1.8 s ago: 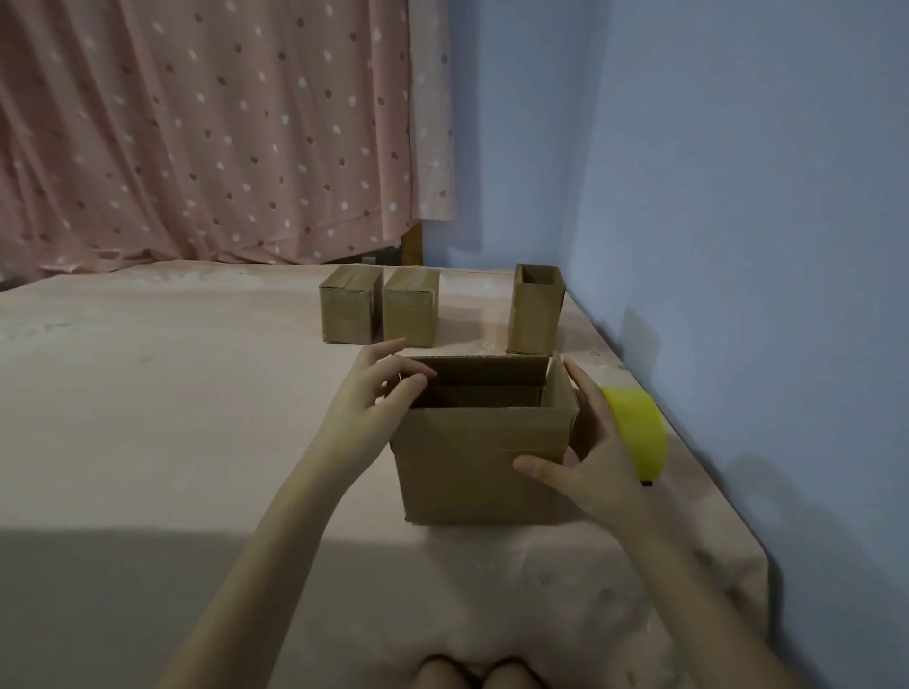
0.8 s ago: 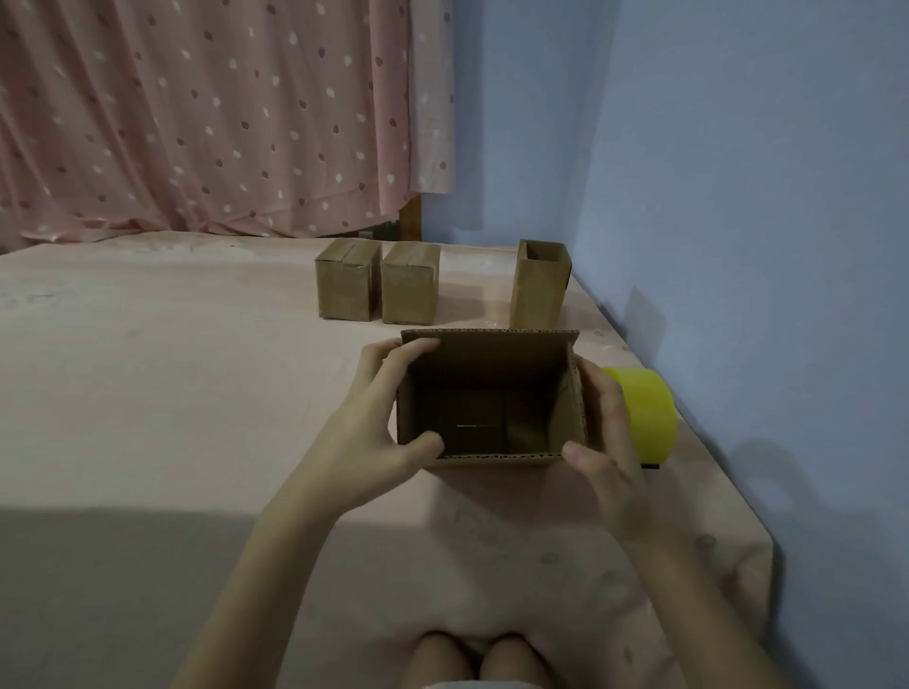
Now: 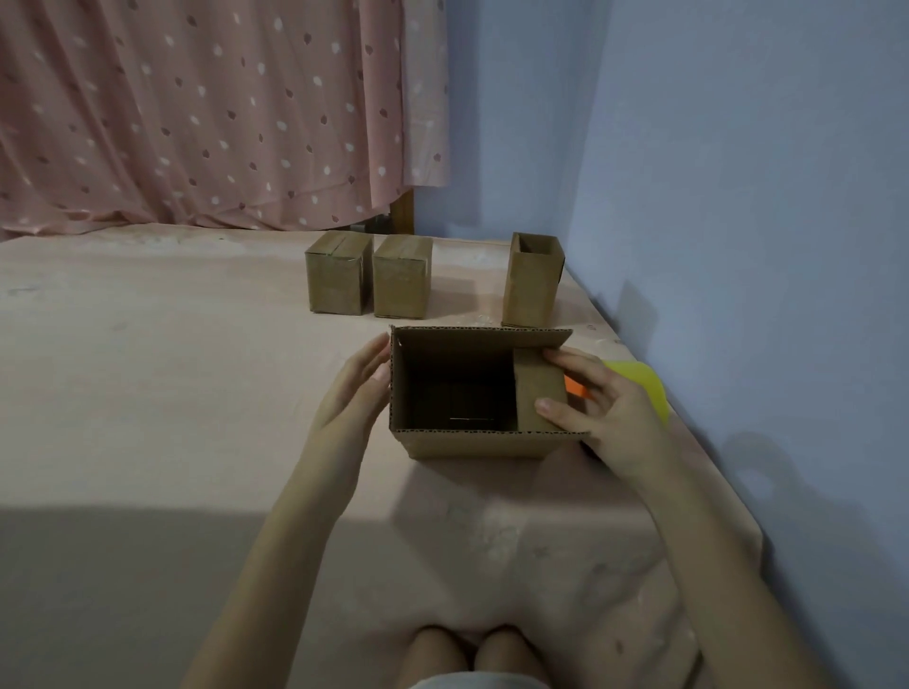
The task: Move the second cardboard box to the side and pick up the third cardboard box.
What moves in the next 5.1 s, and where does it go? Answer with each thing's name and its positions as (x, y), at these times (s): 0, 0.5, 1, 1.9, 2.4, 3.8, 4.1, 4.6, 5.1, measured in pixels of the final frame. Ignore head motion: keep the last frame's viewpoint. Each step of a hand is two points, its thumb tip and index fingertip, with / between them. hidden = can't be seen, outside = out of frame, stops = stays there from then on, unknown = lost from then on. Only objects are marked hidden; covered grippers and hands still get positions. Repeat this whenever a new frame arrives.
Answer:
left hand: (388, 371)/(397, 333) (404, 363)/(416, 343) (444, 385)/(415, 344) (419, 403)/(403, 347) (416, 389)/(406, 337) (411, 382)/(429, 373) (416, 380)/(436, 370) (425, 368)/(433, 369) (462, 394)/(437, 356)
right hand: (537, 409)/(542, 356) (532, 409)/(543, 351) (530, 405)/(543, 351) (534, 411)/(533, 394) (536, 398)/(555, 333) (531, 385)/(539, 347) (530, 376)/(537, 338) (514, 368)/(530, 335) (545, 350)/(524, 331)

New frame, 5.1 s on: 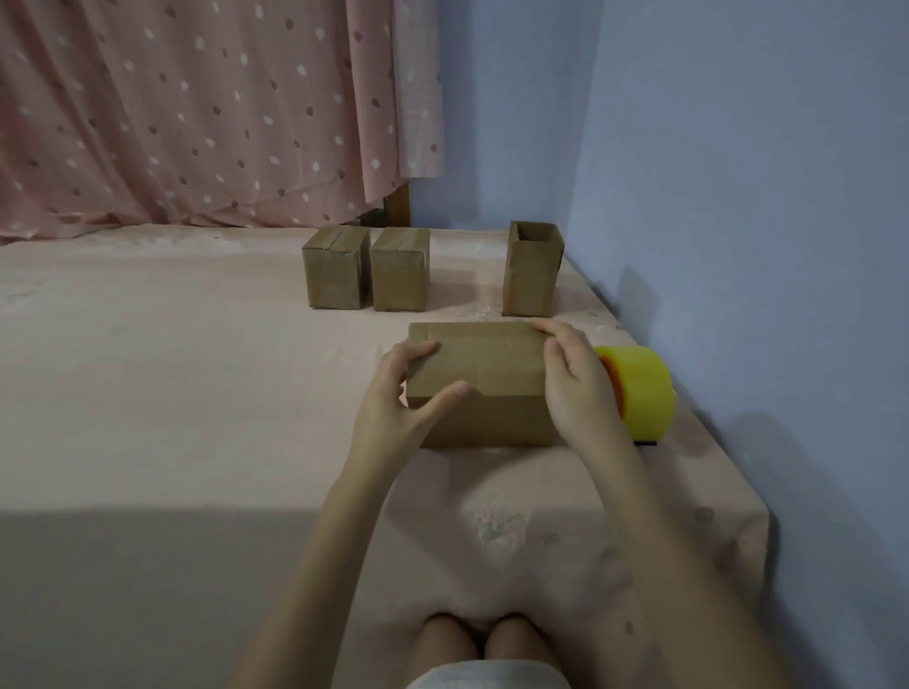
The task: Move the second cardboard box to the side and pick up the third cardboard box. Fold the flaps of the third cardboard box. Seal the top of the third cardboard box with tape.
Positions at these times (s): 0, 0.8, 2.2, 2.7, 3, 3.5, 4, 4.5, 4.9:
brown cardboard box: (486, 385) (488, 386) (488, 384) (487, 384) (480, 384) (468, 382) (456, 385) stops
blue and orange tape dispenser with yellow roll: (632, 395) (622, 396) (611, 403) (587, 224) (499, 253) (492, 271) stops
left hand: (466, 384)/(440, 347) (454, 355)/(444, 335) (455, 353)/(441, 331) (451, 349)/(438, 330) (459, 347)/(440, 329) (463, 347)/(438, 325) (399, 304)/(430, 322) (408, 310)/(416, 320) (409, 304)/(410, 320)
right hand: (548, 337)/(526, 318) (605, 446)/(613, 401) (584, 445)/(591, 440) (643, 135)/(621, 155) (520, 170)/(521, 209) (494, 231)/(535, 235) stops

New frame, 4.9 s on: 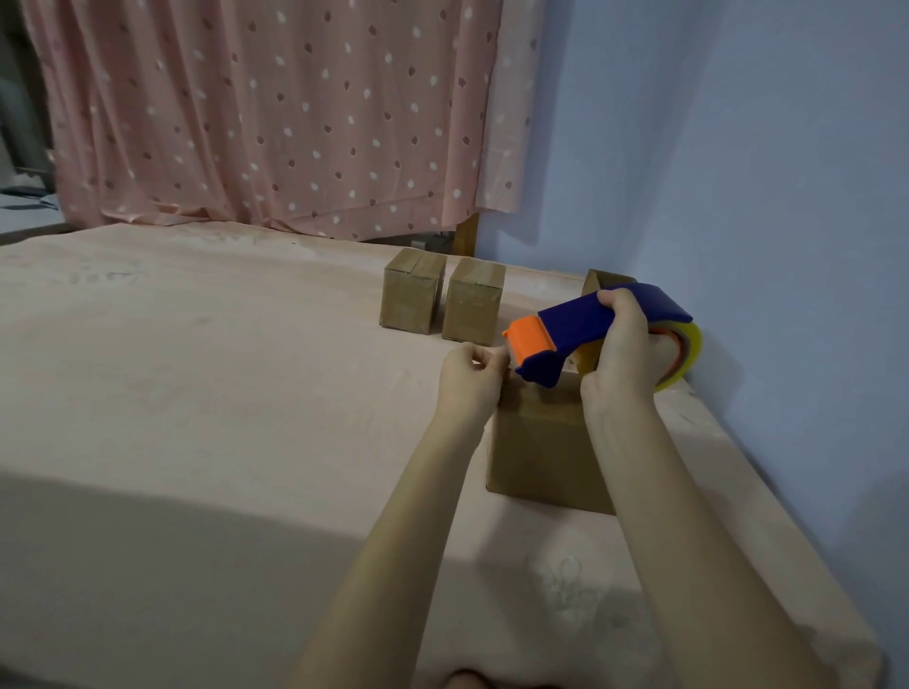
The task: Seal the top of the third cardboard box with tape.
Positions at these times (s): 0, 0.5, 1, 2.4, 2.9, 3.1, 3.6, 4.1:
left hand: (500, 345)/(501, 362) (489, 346)/(487, 365) (475, 358)/(475, 377) (486, 363)/(482, 390) (495, 374)/(497, 405) (495, 374)/(493, 405) (490, 389)/(494, 384) (563, 425)/(520, 370)
right hand: (598, 286)/(640, 301) (603, 286)/(637, 296) (592, 283)/(630, 293) (586, 293)/(627, 299) stops

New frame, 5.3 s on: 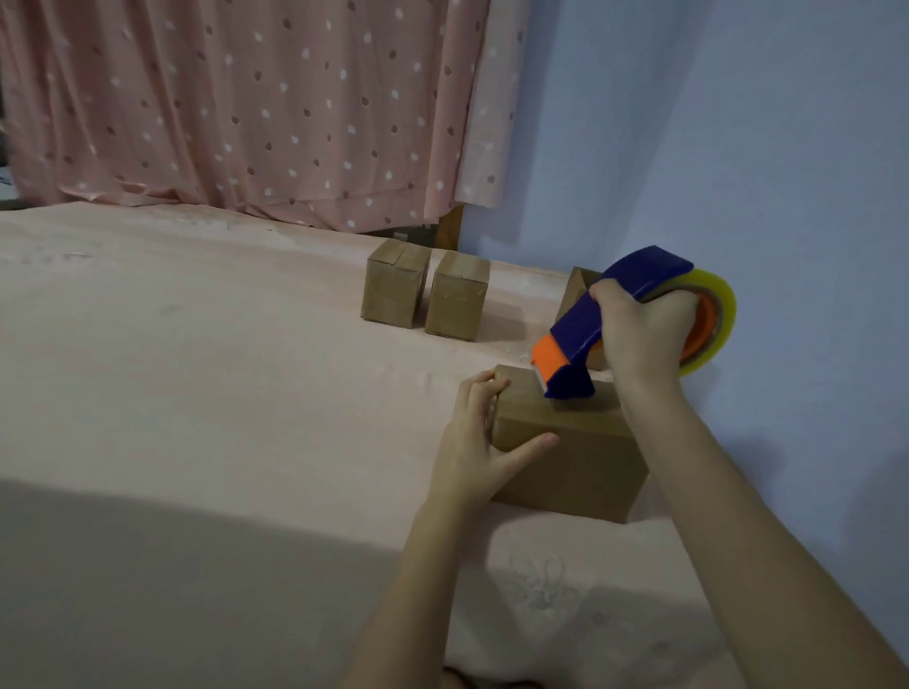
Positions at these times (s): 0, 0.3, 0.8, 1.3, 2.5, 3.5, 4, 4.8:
blue and orange tape dispenser with yellow roll: (635, 317) (629, 317) (619, 311) (635, 316) (691, 339) (684, 330) (756, 326) (759, 347)
left hand: (555, 435)/(513, 375) (556, 434)/(520, 371) (561, 426)/(532, 376) (564, 441)/(526, 381) (569, 447)/(529, 394) (621, 456)/(576, 361) stops
right hand: (597, 283)/(613, 282) (573, 290)/(611, 278) (558, 285)/(600, 266) (578, 289)/(615, 274) (626, 312)/(667, 298) (611, 311)/(659, 283) (718, 285)/(746, 279) (689, 324)/(736, 306)

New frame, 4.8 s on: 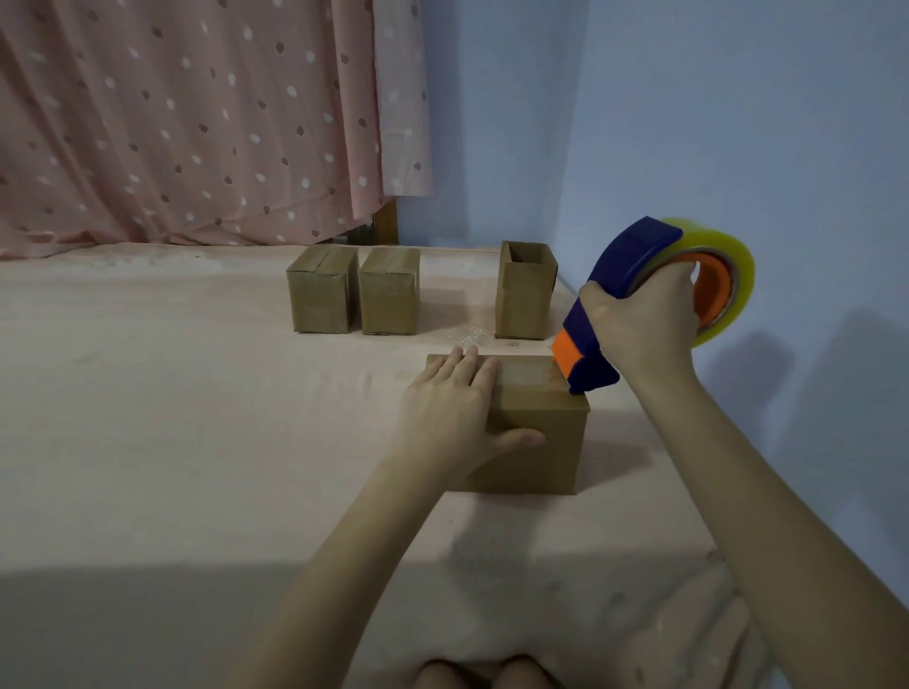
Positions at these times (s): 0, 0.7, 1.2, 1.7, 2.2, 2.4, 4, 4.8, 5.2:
brown cardboard box: (504, 425) (463, 423) (464, 421) (463, 421) (465, 418) (464, 418) (451, 421) stops
blue and orange tape dispenser with yellow roll: (656, 293) (614, 298) (620, 299) (654, 298) (685, 322) (668, 349) (707, 313) (623, 344) (620, 342)
left hand: (545, 426)/(499, 337) (557, 418)/(509, 333) (559, 412)/(517, 331) (565, 418)/(516, 323) (569, 421)/(526, 327) (568, 417)/(540, 326) (551, 420)/(533, 333) (556, 413)/(527, 334) (547, 424)/(523, 334)
right hand: (588, 282)/(631, 256) (549, 285)/(594, 261) (552, 283)/(600, 260) (622, 265)/(639, 262) (654, 289)/(672, 286) (640, 316)/(665, 311) (663, 279)/(687, 282) (555, 329)/(603, 301) (553, 348)/(583, 336)

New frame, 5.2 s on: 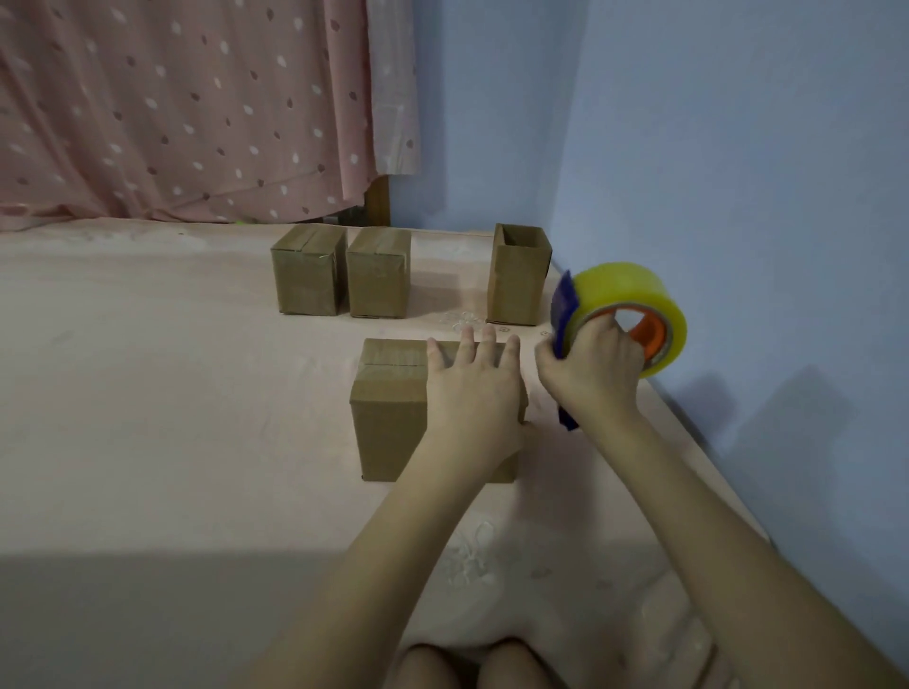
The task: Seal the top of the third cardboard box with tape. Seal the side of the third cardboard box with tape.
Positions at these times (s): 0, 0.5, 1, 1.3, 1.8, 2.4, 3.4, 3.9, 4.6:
blue and orange tape dispenser with yellow roll: (614, 328) (665, 359) (682, 368) (672, 365) (666, 379) (615, 403) (628, 430) stops
left hand: (537, 411)/(515, 318) (566, 374)/(514, 312) (691, 335)/(656, 332) (653, 350)/(640, 333) (644, 411)/(642, 374) (613, 455)/(588, 379) (508, 356)/(502, 313) (521, 370)/(510, 332) (523, 373)/(510, 334)
right hand: (545, 333)/(576, 321) (594, 359)/(634, 339) (593, 384)/(625, 350) (597, 404)/(603, 359) (626, 433)/(640, 381) (612, 457)/(626, 395) (537, 323)/(515, 318) (530, 334)/(520, 344) (542, 362)/(530, 348)

